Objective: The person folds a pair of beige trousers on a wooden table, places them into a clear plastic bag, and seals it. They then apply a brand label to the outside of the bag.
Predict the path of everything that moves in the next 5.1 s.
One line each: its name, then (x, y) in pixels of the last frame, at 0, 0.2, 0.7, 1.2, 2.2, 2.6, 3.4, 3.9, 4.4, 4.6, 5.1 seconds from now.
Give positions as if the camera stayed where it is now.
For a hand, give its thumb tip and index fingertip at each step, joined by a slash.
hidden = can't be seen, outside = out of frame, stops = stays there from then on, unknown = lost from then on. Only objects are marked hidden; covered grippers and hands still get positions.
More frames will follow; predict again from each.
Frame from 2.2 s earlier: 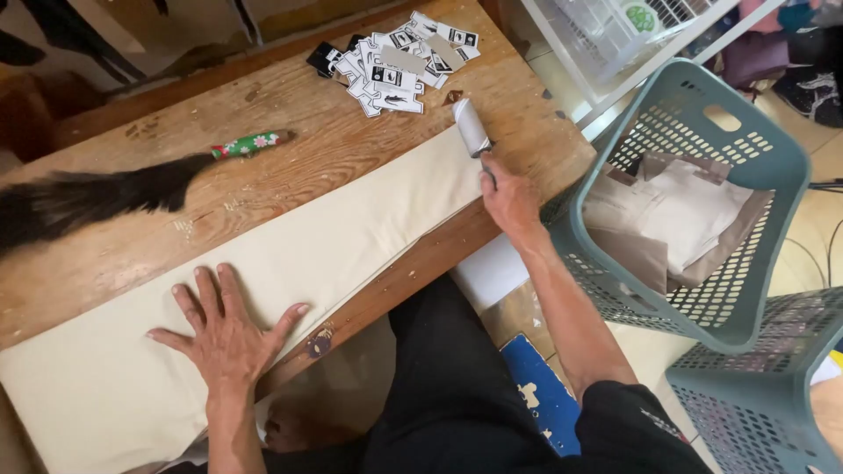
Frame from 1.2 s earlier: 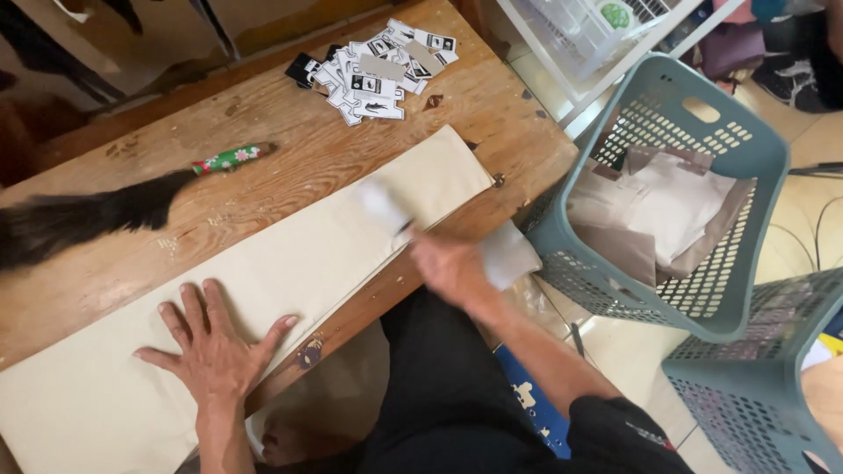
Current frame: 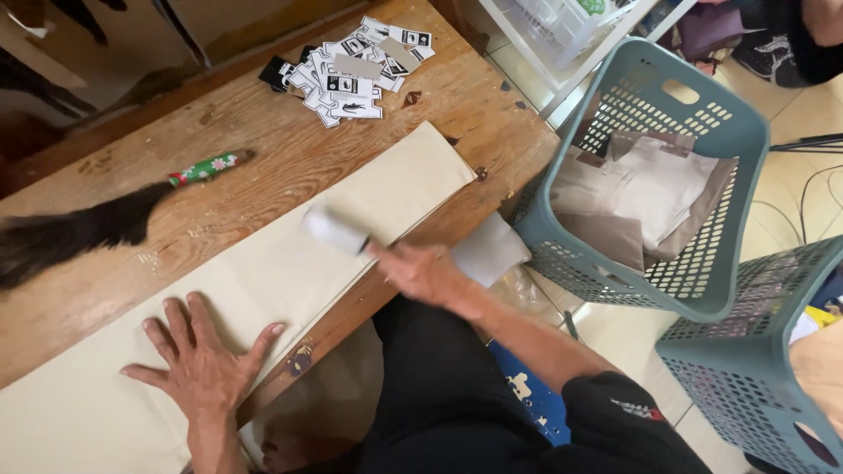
gray lint roller: (345, 234) (445, 148) (331, 108) (253, 104) (251, 96) stops
beige trousers: (217, 303) (217, 303) (217, 303) (217, 303) (239, 330) (298, 271) (248, 232) (291, 272) (288, 267) (284, 268) (248, 298)
left hand: (278, 327)/(188, 294) (279, 325)/(189, 294) (277, 325)/(188, 293) (274, 326)/(177, 291) (301, 309)/(223, 275) (332, 250)/(287, 216) (89, 276)/(73, 272) (185, 394)/(201, 370) (270, 336)/(223, 301) (273, 335)/(225, 301) (232, 305)/(210, 289)
right hand: (378, 263)/(366, 242) (458, 191)/(458, 165) (352, 108)/(357, 106) (225, 57)/(214, 60) (321, 217)/(326, 206) (410, 159)/(408, 149) (417, 94)/(404, 84) (465, 194)/(454, 177) (478, 111)/(513, 117) (481, 92)/(500, 73) (352, 244)/(341, 246)

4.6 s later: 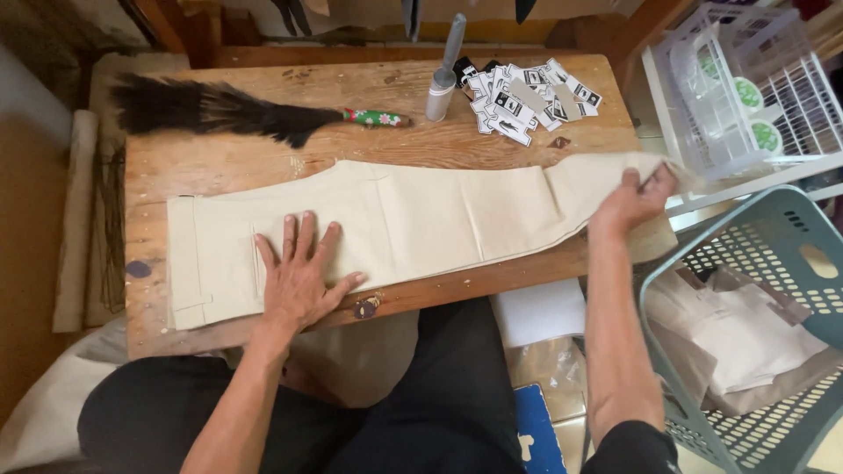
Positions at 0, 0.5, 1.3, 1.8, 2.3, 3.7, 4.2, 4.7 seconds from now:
beige trousers: (389, 228) (352, 236) (353, 232) (347, 235) (349, 236) (394, 209) stops
left hand: (363, 276)/(339, 228) (347, 234)/(334, 212) (391, 221)/(361, 232) (393, 224)/(380, 219) (336, 259)/(319, 253) (348, 235)/(341, 240) (312, 246)/(300, 241) (290, 242)/(284, 241)
right hand: (630, 168)/(657, 160) (460, 237)/(450, 234) (470, 234)/(465, 230) (423, 287)/(438, 258) (466, 289)/(471, 282) (480, 252)/(538, 206) (531, 234)/(531, 209) (527, 237)/(528, 205)

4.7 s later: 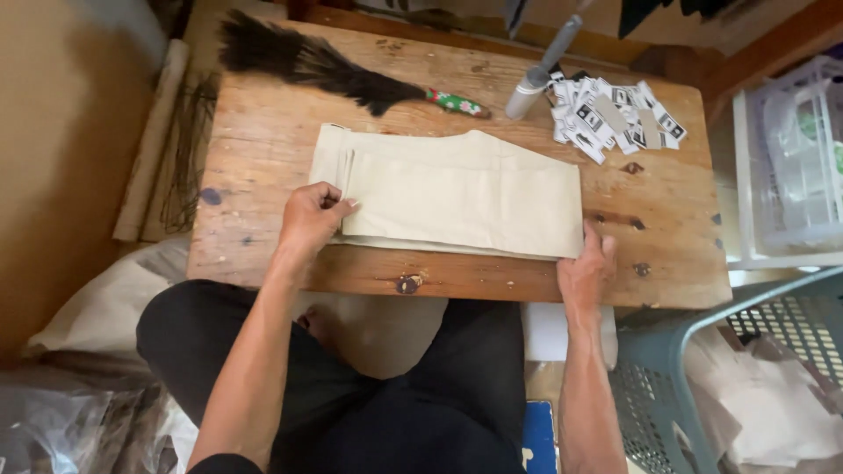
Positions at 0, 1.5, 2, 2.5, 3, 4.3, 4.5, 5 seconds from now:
left hand: (351, 204)/(344, 202) (412, 223)/(409, 187) (412, 223)/(407, 185) (411, 224)/(406, 184) (407, 214)/(397, 176) (376, 196)/(358, 157) (394, 201)/(376, 162) (393, 208)/(359, 170)
right hand: (577, 254)/(586, 223) (432, 224)/(437, 183) (522, 159)/(529, 159) (466, 206)/(482, 171) (531, 184)/(560, 163) (526, 192)/(559, 188) (523, 193)/(556, 175) (527, 204)/(556, 182)

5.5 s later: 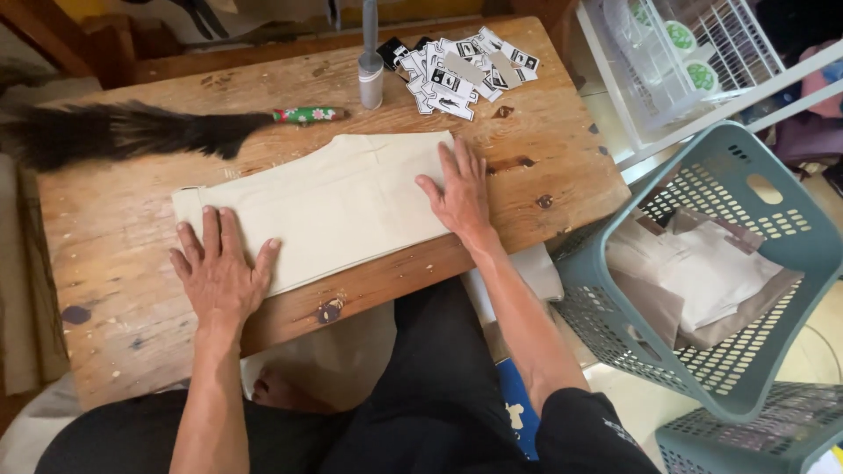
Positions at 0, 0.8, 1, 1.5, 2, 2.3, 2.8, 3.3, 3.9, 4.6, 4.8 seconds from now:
clear plastic zip bag: hidden hidden hidden hidden (522, 332) (538, 331) (426, 255) (363, 246) (363, 261) (345, 264) (331, 245)
left hand: (277, 239)/(226, 213) (240, 238)/(189, 213) (263, 232)/(206, 212) (323, 246)/(285, 212) (318, 249)/(279, 214) (304, 250)/(273, 217) (294, 253)/(298, 220) (290, 247)/(282, 232) (270, 255)/(273, 258) (234, 205)/(240, 207) (208, 195)/(222, 197)
right hand: (416, 178)/(440, 146) (462, 236)/(474, 213) (477, 283)/(488, 258) (529, 320)/(542, 323) (547, 329)/(546, 331) (564, 319)/(561, 318) (412, 185)/(414, 190) (421, 211)/(434, 195) (459, 183)/(456, 185) (437, 175)/(436, 180) (429, 170)/(429, 155)

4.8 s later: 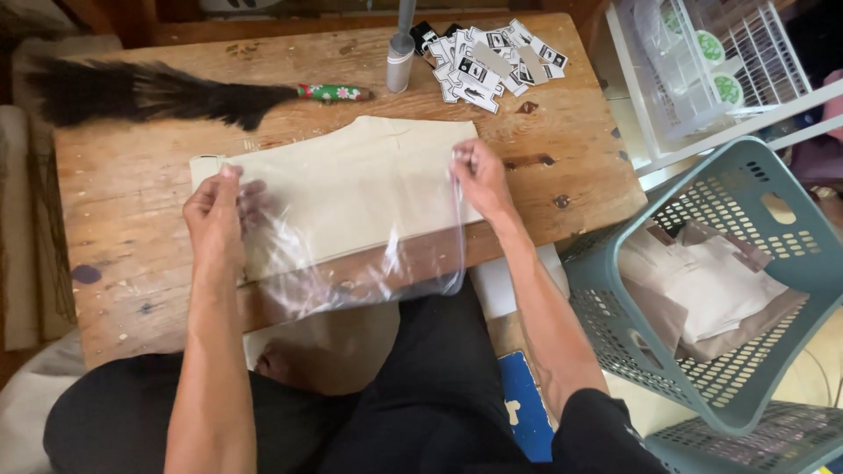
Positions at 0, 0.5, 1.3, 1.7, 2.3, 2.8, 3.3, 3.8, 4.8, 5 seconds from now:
clear plastic zip bag: (349, 230) (355, 206) (357, 201) (359, 205) (344, 210) (334, 212) (308, 199) stops
left hand: (231, 169)/(244, 173) (263, 200)/(245, 188) (262, 235)/(263, 224) (263, 275)/(241, 231) (246, 263)/(238, 243) (234, 249)/(227, 245) (203, 229)/(201, 226) (208, 235)/(178, 221) (297, 227)/(255, 196) (240, 221)/(196, 192)
right hand: (452, 163)/(454, 148) (450, 196)/(465, 162) (457, 259)/(449, 256) (468, 257)/(461, 263) (442, 207)/(447, 219) (422, 169)/(429, 175) (409, 146)/(407, 151) (392, 146)/(395, 126) (393, 148)/(386, 136) (390, 147)/(386, 133)

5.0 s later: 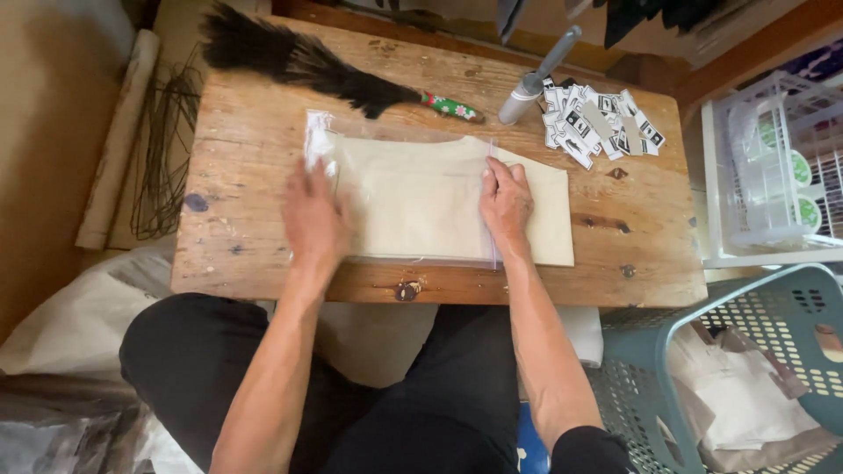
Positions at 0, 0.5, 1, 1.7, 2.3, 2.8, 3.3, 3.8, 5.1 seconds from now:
clear plastic zip bag: (399, 194) (399, 193) (397, 191) (394, 195) (397, 194) (396, 196) (394, 197) (350, 190) (351, 195)
left hand: (343, 198)/(317, 161) (300, 190)/(279, 169) (286, 184)/(272, 165) (286, 192)/(274, 173) (282, 183)/(273, 172) (283, 185)/(273, 171) (283, 188)/(273, 173) (234, 180)/(206, 158) (483, 178)/(491, 154)
right hand: (488, 171)/(489, 158) (489, 174)/(488, 160) (488, 174)/(487, 160) (488, 146)/(497, 143) (488, 146)/(501, 145) (487, 144)/(500, 144) (546, 190)/(573, 185) (562, 230)/(567, 232) (490, 246)/(502, 246)

